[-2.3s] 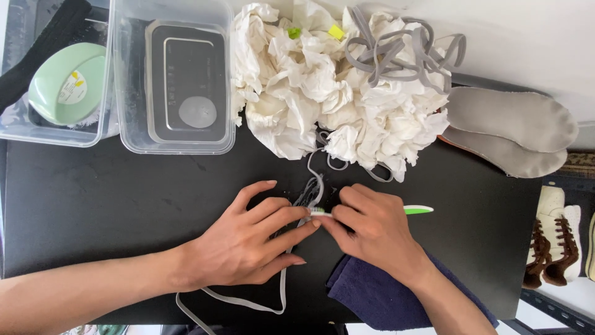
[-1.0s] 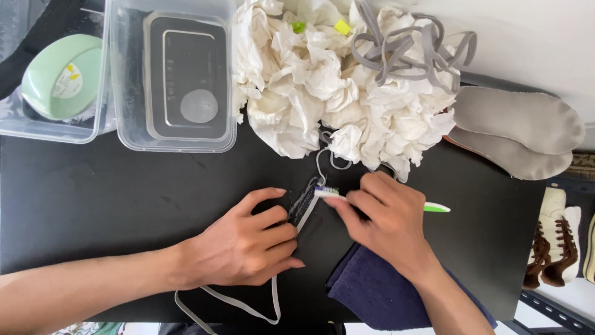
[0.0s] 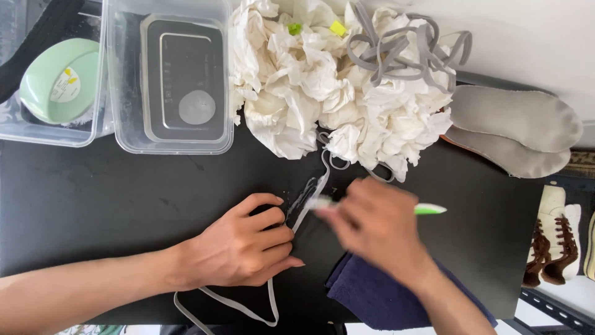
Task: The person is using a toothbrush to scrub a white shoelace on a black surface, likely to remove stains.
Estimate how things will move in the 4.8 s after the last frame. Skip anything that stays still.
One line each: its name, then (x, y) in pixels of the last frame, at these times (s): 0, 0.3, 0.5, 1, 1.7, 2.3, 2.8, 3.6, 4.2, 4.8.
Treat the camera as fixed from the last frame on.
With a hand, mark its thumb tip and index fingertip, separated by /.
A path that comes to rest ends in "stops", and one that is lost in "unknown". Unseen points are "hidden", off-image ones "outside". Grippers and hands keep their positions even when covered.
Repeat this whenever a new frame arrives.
green and white toothbrush: (377, 206) (382, 200) (360, 224) (369, 213) (367, 218) (371, 206) (383, 198) (385, 202) (365, 221) (368, 217)
left hand: (306, 260)/(276, 251) (307, 261)/(272, 253) (307, 259)/(275, 253) (305, 254)/(302, 228) (305, 247)/(297, 230) (306, 255)/(288, 240) (308, 258)/(285, 242) (308, 261)/(278, 251) (308, 276)/(297, 240) (307, 261)/(302, 230)
right hand: (315, 209)/(348, 221) (322, 191)/(354, 207) (298, 228)/(333, 241) (314, 203)/(347, 223) (313, 213)/(344, 227) (316, 205)/(339, 217) (327, 184)/(359, 206) (327, 193)/(360, 214) (310, 215)/(342, 233) (314, 209)/(347, 228)

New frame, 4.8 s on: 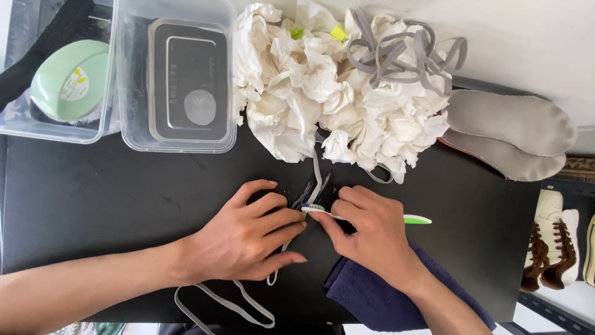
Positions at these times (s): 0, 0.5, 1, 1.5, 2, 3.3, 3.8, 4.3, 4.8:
green and white toothbrush: (366, 215) (372, 220) (362, 216) (378, 197) (375, 208) (366, 202) (363, 216) (363, 218) (362, 210)
grayish-white flat shoelace: (293, 234) (294, 231) (292, 233) (290, 237) (290, 236) (289, 246) (292, 248) stops
left hand: (307, 258)/(302, 227) (306, 277)/(290, 237) (307, 273)/(285, 245) (309, 274)/(274, 253) (309, 273)/(274, 253) (307, 265)/(288, 239) (306, 256)/(291, 234) (306, 261)/(297, 236) (305, 261)/(296, 234)
right hand: (314, 207)/(346, 226) (316, 211)/(348, 229) (307, 217)/(335, 228) (323, 190)/(354, 205) (311, 208)/(341, 223) (309, 202)/(339, 212) (308, 214)/(339, 230) (307, 216)/(341, 231) (308, 211)/(338, 224)

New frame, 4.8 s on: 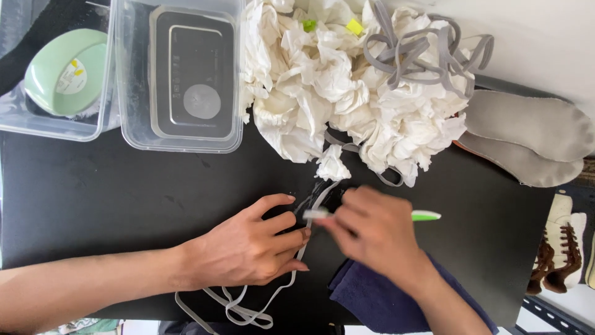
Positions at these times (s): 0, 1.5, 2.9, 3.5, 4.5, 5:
green and white toothbrush: (372, 215) (379, 209) (371, 217) (383, 209) (369, 227) (383, 201)
left hand: (310, 266)/(302, 237) (309, 259)/(300, 238) (310, 265)/(297, 244) (309, 265)/(293, 246) (309, 259)/(299, 246) (308, 254)/(298, 236)
right hand: (315, 215)/(345, 228) (322, 214)/(354, 219) (315, 222)/(340, 229) (323, 209)/(355, 222) (314, 220)/(348, 232) (336, 198)/(339, 203)

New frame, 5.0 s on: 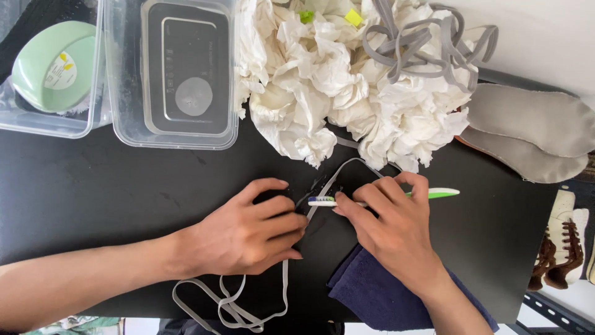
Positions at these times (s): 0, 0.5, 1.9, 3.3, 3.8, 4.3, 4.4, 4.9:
green and white toothbrush: (383, 197) (379, 196) (373, 206) (380, 209) (379, 202) (385, 195) (393, 195) (382, 203)
grayish-white flat shoelace: (290, 253) (291, 258) (289, 261) (287, 279) (291, 269) (291, 262) stops
left hand: (306, 252)/(296, 234) (306, 263)/(274, 253) (303, 265)/(276, 261) (307, 273)/(312, 246) (307, 260)/(314, 235) (306, 256)/(307, 234) stops
right hand: (336, 195)/(339, 200) (302, 214)/(339, 219) (294, 235)/(334, 237) (305, 213)/(337, 222) (311, 211)/(341, 220) (314, 205)/(343, 213) (317, 199)/(347, 214) (313, 209)/(339, 221)

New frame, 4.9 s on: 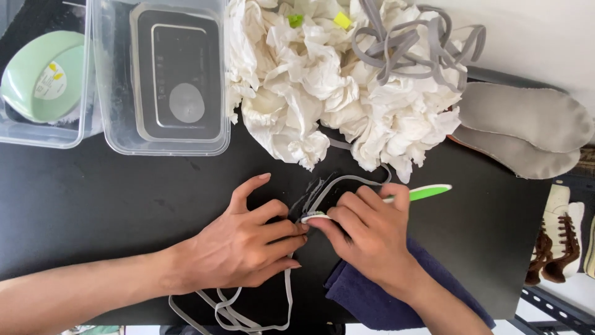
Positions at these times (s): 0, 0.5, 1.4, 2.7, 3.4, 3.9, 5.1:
green and white toothbrush: (377, 203) (380, 208) (372, 196) (385, 187) (400, 193) (382, 210) (381, 217)
grayish-white flat shoelace: (289, 261) (289, 260) (295, 257) (301, 263) (301, 257) (298, 260) (300, 254)
left hand: (301, 260)/(304, 238) (301, 263)/(306, 239) (305, 262)/(307, 235) (313, 281)/(326, 230) (306, 303)/(314, 224) (305, 302)/(308, 230) (308, 276)/(303, 229)
right hand: (309, 211)/(335, 222) (309, 209)/(336, 223) (305, 203)/(333, 210) (318, 200)/(348, 205) (335, 178)/(363, 197) (313, 204)/(344, 220) (315, 210)/(344, 228)

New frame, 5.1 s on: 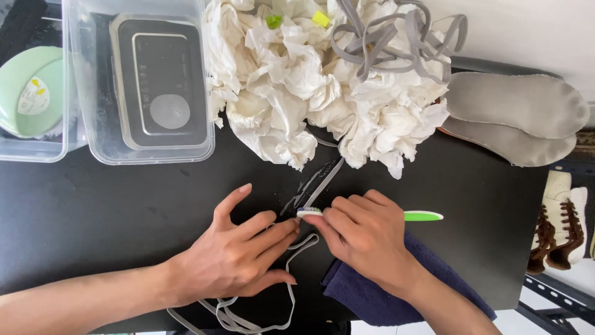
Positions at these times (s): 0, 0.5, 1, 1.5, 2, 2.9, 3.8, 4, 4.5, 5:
green and white toothbrush: (370, 215) (367, 215) (368, 214) (367, 214) (379, 210) (367, 220) (385, 206) (382, 195) (367, 222) (394, 200)
grayish-white flat shoelace: (292, 255) (291, 258) (287, 265) (288, 256) (282, 264) (274, 275) (270, 274) (268, 278) (267, 277) (269, 282)
left hand: (301, 277)/(295, 230) (299, 283)/(293, 231) (301, 296)/(307, 236) (302, 283)/(297, 242) (298, 290)/(305, 238) (299, 304)/(295, 241) (298, 299)/(289, 245) (298, 302)/(289, 247) (299, 298)/(286, 249) (298, 309)/(287, 251)
right hand: (305, 210)/(334, 227) (302, 217)/(325, 228) (307, 215)/(336, 228) (301, 219)/(335, 233) (315, 202)/(346, 221) (302, 220)/(334, 236) (319, 199)/(348, 216) (320, 189)/(350, 203) (300, 222)/(329, 233) (330, 182)/(360, 206)

